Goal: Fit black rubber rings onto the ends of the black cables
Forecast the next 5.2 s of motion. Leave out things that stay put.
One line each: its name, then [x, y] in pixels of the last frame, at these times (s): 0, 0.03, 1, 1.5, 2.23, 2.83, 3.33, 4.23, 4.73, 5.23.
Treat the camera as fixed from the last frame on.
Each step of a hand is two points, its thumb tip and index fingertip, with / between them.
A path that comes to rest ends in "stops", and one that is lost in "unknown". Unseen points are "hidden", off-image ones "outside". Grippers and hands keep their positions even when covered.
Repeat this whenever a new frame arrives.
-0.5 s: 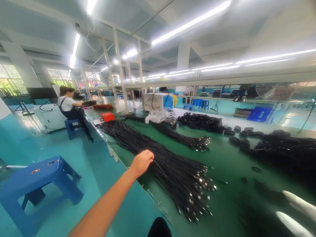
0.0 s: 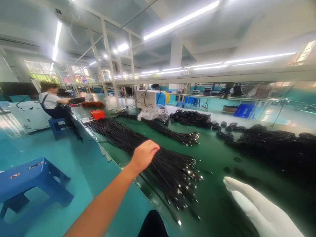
black cable: [160, 150] [158, 152] [183, 172] [222, 195] [266, 203] [242, 201] [237, 210] [230, 212] [228, 197] [214, 210]
left hand: [157, 150]/[161, 151] [155, 151]/[159, 153] [169, 156]/[173, 160] [224, 189]/[224, 196] [229, 210]/[229, 213] [210, 176]/[212, 185] [234, 196]/[225, 191] [221, 193]/[217, 190] [205, 204]/[204, 211] [205, 188]/[208, 193]
right hand: [233, 192]/[226, 180] [235, 192]/[228, 181] [205, 181]/[190, 181] [220, 205]/[200, 205] [263, 177]/[243, 168] [266, 193]/[246, 191] [246, 211]/[218, 202] [238, 209]/[218, 203] [233, 183]/[225, 180] [216, 205]/[207, 200]

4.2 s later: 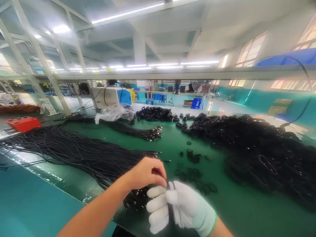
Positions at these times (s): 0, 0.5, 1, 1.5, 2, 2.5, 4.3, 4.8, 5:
black cable: [170, 201] [172, 185] [160, 204] [174, 180] [172, 180] [166, 196] [166, 213] [168, 195] [169, 194]
left hand: [167, 184]/[165, 181] [157, 199]/[157, 206] [156, 184]/[159, 187] [155, 193]/[157, 201] [160, 191]/[159, 199] [161, 184]/[157, 189] [160, 200]/[173, 204] [161, 186]/[169, 175] [162, 185]/[169, 176]
right hand: [171, 198]/[160, 197] [172, 173]/[168, 171] [158, 200]/[153, 197] [177, 167]/[169, 160] [165, 176]/[161, 168] [163, 200]/[152, 204] unknown

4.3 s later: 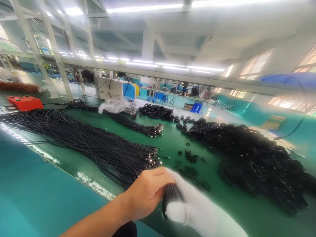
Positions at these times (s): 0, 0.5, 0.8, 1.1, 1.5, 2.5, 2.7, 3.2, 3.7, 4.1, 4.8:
black cable: [171, 196] [172, 183] [172, 183] [168, 182] [169, 183] [194, 164] [185, 166] [180, 173] [171, 175] [174, 173] [180, 172]
black rubber ring: hidden hidden hidden hidden hidden [177, 165] [174, 171] [169, 180] [169, 186] [166, 175] hidden
left hand: [166, 185]/[178, 190] [165, 176]/[173, 167] [166, 175]/[172, 169] [163, 178]/[167, 173] [158, 174]/[163, 174] [177, 163]/[176, 166] [175, 167]/[173, 170] [162, 184]/[161, 186] [170, 193]/[175, 169] [164, 177]/[166, 183] [171, 157]/[172, 154]

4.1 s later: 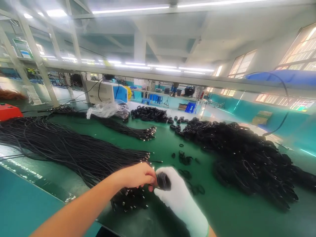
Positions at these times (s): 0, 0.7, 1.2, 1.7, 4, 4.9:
black cable: [163, 181] [170, 179] [158, 184] [157, 182] hidden hidden
black cable: hidden hidden hidden hidden [132, 169] [173, 172]
left hand: [153, 186]/[155, 193] [159, 164]/[161, 160] [151, 172]/[163, 165] [157, 184]/[154, 188] [117, 141]/[124, 140] [159, 166]/[160, 173]
right hand: [157, 195]/[156, 177] [161, 189]/[158, 170] [162, 189]/[153, 168] [156, 195]/[151, 176] [158, 172]/[135, 182] [176, 185]/[158, 191]

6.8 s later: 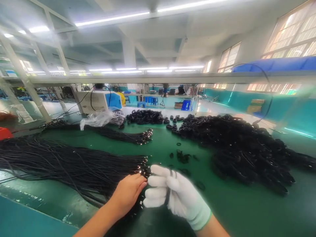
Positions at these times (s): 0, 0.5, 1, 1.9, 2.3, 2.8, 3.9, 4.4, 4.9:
black cable: [169, 190] [157, 205] [170, 184] [160, 191] [163, 184] [151, 205] [151, 203] [146, 222] [143, 220]
left hand: [146, 183]/[146, 190] [154, 193]/[151, 188] [140, 185]/[141, 192] [142, 189]/[145, 198] [149, 202]/[150, 211] [150, 196]/[145, 192] [147, 203]/[148, 197] [139, 213]/[147, 211] [141, 215]/[154, 213]
right hand: [172, 180]/[160, 176] [156, 206]/[143, 206] [172, 169]/[162, 164] [160, 180]/[152, 173] [158, 177]/[153, 170] [146, 206]/[142, 202] [147, 222]/outside outside [139, 188]/[146, 211]

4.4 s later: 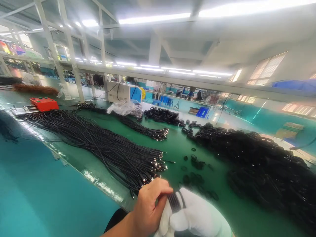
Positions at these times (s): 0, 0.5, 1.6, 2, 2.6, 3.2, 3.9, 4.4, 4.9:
black cable: [175, 202] [173, 199] [180, 183] [177, 183] [175, 186] [214, 168] [195, 174] [194, 171] [179, 178]
black rubber ring: hidden hidden hidden hidden hidden [187, 179] [182, 177] [177, 176] [181, 192]
left hand: [165, 194]/[174, 194] [172, 195]/[182, 198] [174, 172]/[176, 172] [171, 177]/[174, 172] [167, 175]/[172, 178] [179, 183]/[181, 183] [175, 168]/[174, 176] [172, 185]/[179, 175] [183, 197]/[184, 177]
right hand: [172, 223]/[168, 232] [173, 173]/[176, 194] [180, 183]/[168, 177] [175, 184]/[167, 181] [169, 189]/[163, 184] [211, 162]/[204, 158] [193, 184]/[182, 172] [184, 178]/[181, 165] [171, 191]/[171, 165]

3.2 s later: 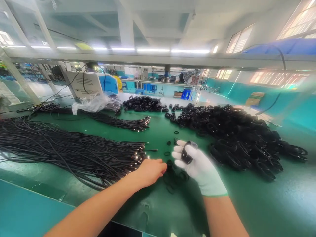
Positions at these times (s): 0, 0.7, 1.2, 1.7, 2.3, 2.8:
black cable: [189, 151] [168, 165] [168, 160] [155, 170] [159, 166] [163, 168]
black rubber ring: [167, 167] [159, 169] [152, 170] [157, 185] [152, 168] hidden
left hand: [159, 173]/[161, 173] [147, 163]/[149, 171] [145, 183]/[154, 169] [157, 192]/[160, 168] [146, 169]/[149, 175] [149, 156]/[155, 147]
right hand: [185, 146]/[180, 143] [163, 179]/[155, 166] [157, 172]/[156, 157] [148, 187]/[150, 157] [149, 179]/[150, 165] [157, 181]/[151, 159]

